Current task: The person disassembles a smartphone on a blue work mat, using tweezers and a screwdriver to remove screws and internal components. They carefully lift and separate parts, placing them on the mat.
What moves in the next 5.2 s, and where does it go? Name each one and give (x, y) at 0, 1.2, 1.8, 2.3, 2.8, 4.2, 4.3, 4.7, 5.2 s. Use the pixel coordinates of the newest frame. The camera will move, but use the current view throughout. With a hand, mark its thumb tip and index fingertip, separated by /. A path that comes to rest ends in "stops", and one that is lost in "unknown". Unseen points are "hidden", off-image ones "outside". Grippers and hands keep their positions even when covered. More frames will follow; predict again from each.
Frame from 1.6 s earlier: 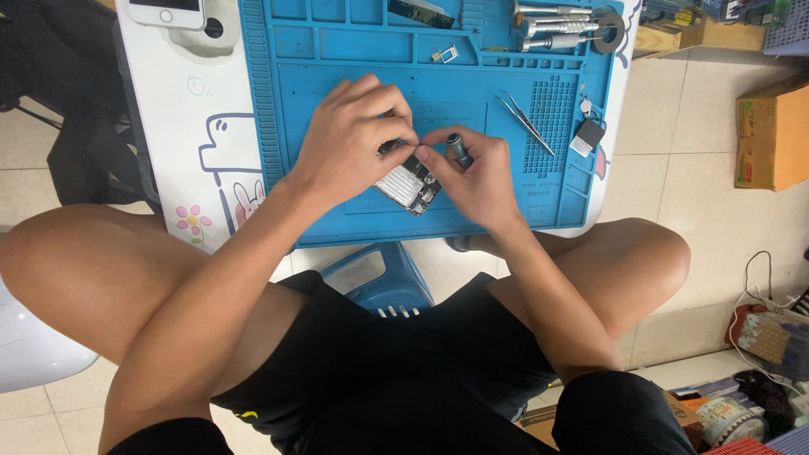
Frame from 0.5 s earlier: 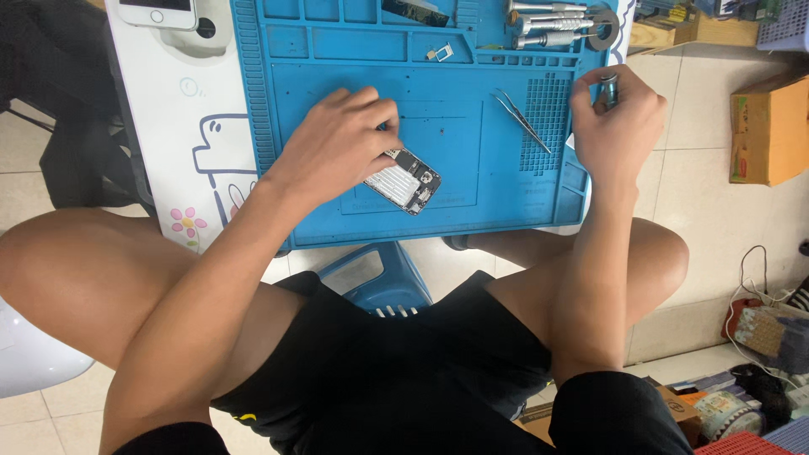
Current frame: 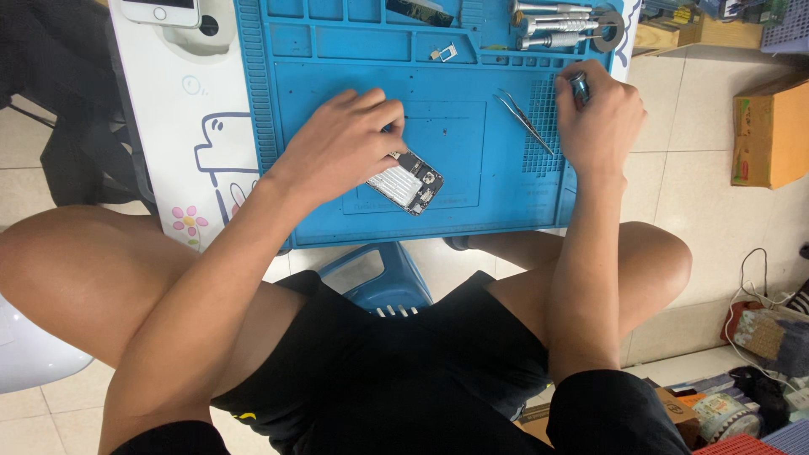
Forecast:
open smartphone housing: (397, 173) (397, 176) (387, 166) (385, 178) (394, 188) stops
light blue precision screwdriver: (580, 91) (428, 179) (426, 183) (420, 198) (446, 169) (458, 173) (459, 173) (477, 160) (473, 155)
L-shaped phone logic board: (411, 163) (411, 162) (393, 152) (394, 163) (406, 177) stops
left hand: (391, 154)/(398, 150) (397, 161)/(395, 144) (356, 172)/(360, 112) (359, 157)/(378, 119) (393, 169)/(402, 134) (402, 131)/(391, 152) (402, 132)/(391, 151) (403, 132)/(397, 145) (404, 137)/(400, 143)
right hand: (563, 76)/(563, 80) (406, 173)/(420, 157) (408, 174)/(422, 168) (397, 192)/(424, 184) (417, 179)/(438, 162) (464, 154)/(478, 161) (469, 150)/(482, 156) (481, 134)/(485, 138) (473, 132)/(484, 131)

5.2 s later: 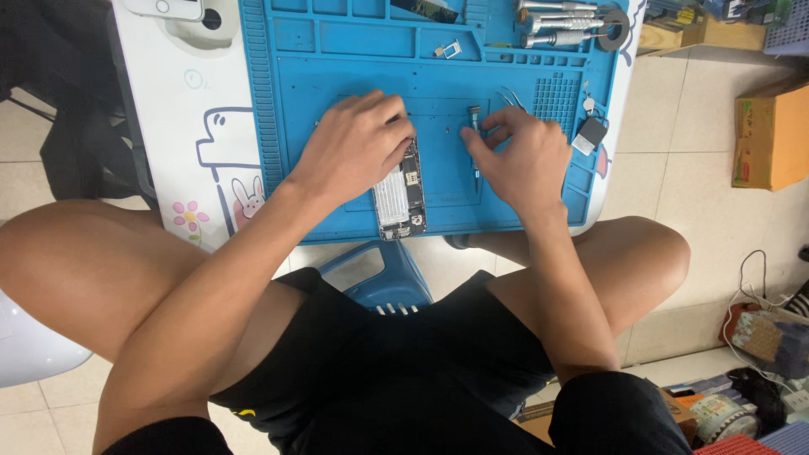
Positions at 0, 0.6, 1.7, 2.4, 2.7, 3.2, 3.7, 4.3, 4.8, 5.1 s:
curved metal tweezers: (514, 100) (532, 122) (446, 159) (442, 161) (439, 162) (436, 166) (436, 166) (461, 159) (428, 185) (422, 186)
right hand: (475, 129)/(486, 129) (525, 118)/(529, 112) (435, 156)/(437, 150) (432, 159)/(441, 155) (432, 160)/(436, 158) (429, 162)/(437, 166) (429, 160)/(437, 163) (439, 159)/(450, 155) (403, 185)/(433, 186) (411, 183)/(436, 188)

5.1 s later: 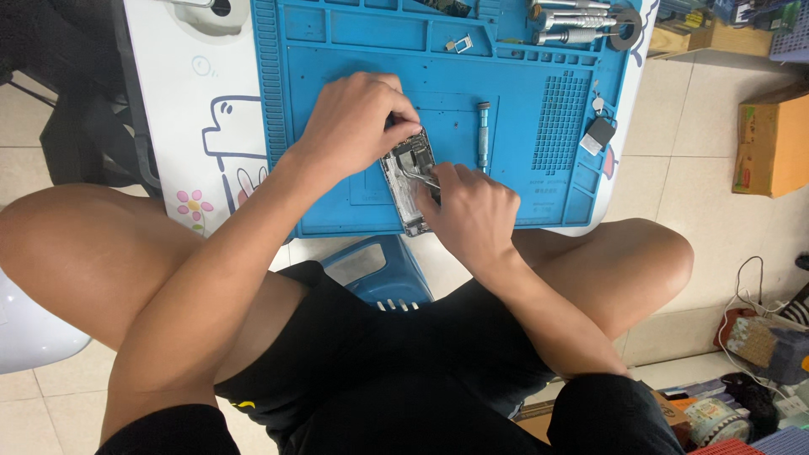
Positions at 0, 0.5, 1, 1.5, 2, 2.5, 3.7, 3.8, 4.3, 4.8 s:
open smartphone housing: (410, 179) (429, 168) (434, 170) (435, 172) (439, 173) (445, 172) (449, 170) (449, 169) (451, 167) (376, 146)
curved metal tweezers: (430, 182) (444, 178) (450, 184) (452, 184) (467, 181) (473, 171) (513, 146) (540, 138) (558, 120) (485, 130)
L-shaped phone logic board: (422, 159) (437, 150) (443, 154) hidden hidden hidden (475, 129) (493, 128) (505, 118) (444, 143)
left hand: (415, 126)/(414, 128) (422, 133)/(415, 129) (420, 131)/(415, 130) (415, 134)/(413, 124) (406, 157)/(417, 121) (428, 136)/(437, 131) (428, 122)/(428, 118) (420, 134)/(415, 131) (403, 140)/(408, 133) (339, 96)/(343, 92)
right hand: (418, 178)/(444, 184) (469, 180)/(463, 189) (454, 161)/(468, 180) (467, 161)/(471, 185) (475, 157)/(486, 175) (479, 150)/(485, 162) (491, 145)/(497, 145) (504, 136)/(513, 142) (515, 130)/(518, 130) (454, 147)/(456, 151)

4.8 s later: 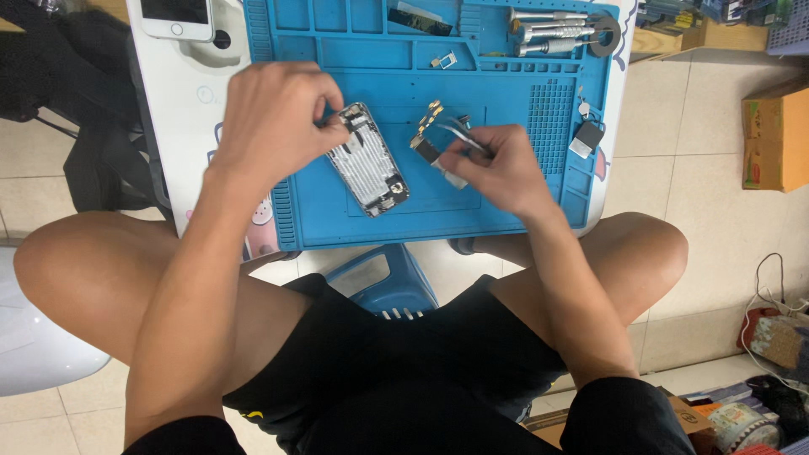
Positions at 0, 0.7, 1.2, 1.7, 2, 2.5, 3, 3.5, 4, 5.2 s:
open smartphone housing: (367, 161) (324, 144) (318, 127) stops
light blue precision screwdriver: (468, 136) (468, 136) (467, 154) (500, 134) (513, 127) (480, 119) (480, 119) (480, 119) (482, 129) (586, 115)
curved metal tweezers: (470, 140) (427, 166) (497, 138) (526, 131) (540, 128) (465, 149) (459, 140) (454, 153) (510, 134) hidden
L-shaped phone logic board: (431, 154) (392, 167) (393, 169) (394, 167) (392, 170) (388, 172) (389, 175) stops
left hand: (330, 116)/(334, 112) (300, 81)/(304, 81) (366, 118)/(353, 108) (401, 159)/(388, 131) (399, 163)/(394, 136) (403, 171)/(393, 137) (405, 147)/(395, 140) (405, 156)/(406, 153) stops
right hand: (442, 157)/(445, 161) (403, 172)/(414, 175) (466, 142)/(491, 139) (507, 136)/(520, 140) (525, 129)/(537, 133) (440, 151)/(453, 149) (447, 137)/(469, 160) (429, 158)/(429, 148) (486, 144)/(497, 143) (564, 138)/(578, 100)

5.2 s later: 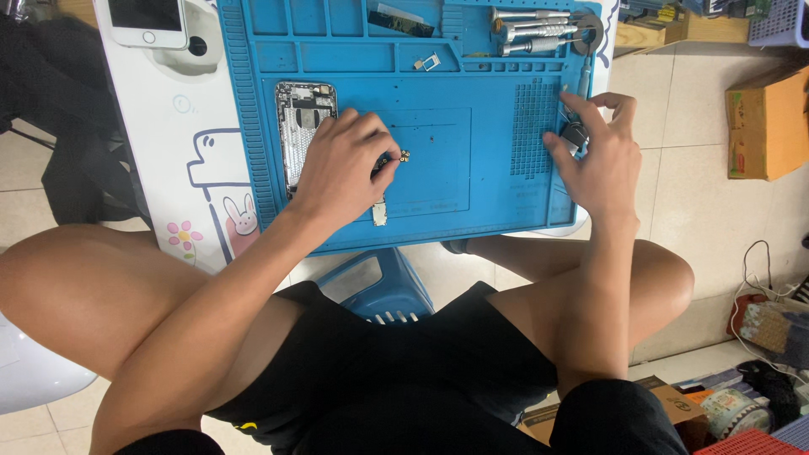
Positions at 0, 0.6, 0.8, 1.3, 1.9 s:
light blue precision screwdriver: (571, 116) (558, 88) stops
curved metal tweezers: hidden (561, 149) (468, 165) (438, 162) (441, 152)
left hand: (391, 158)/(390, 157) (391, 160)/(393, 157) (393, 160)/(395, 159) (399, 159)/(400, 159) (407, 172)/(416, 129)
right hand: (551, 136)/(564, 99) (538, 144)/(532, 135) (444, 157)/(438, 154) (413, 162)/(409, 158) (417, 156)/(417, 155)

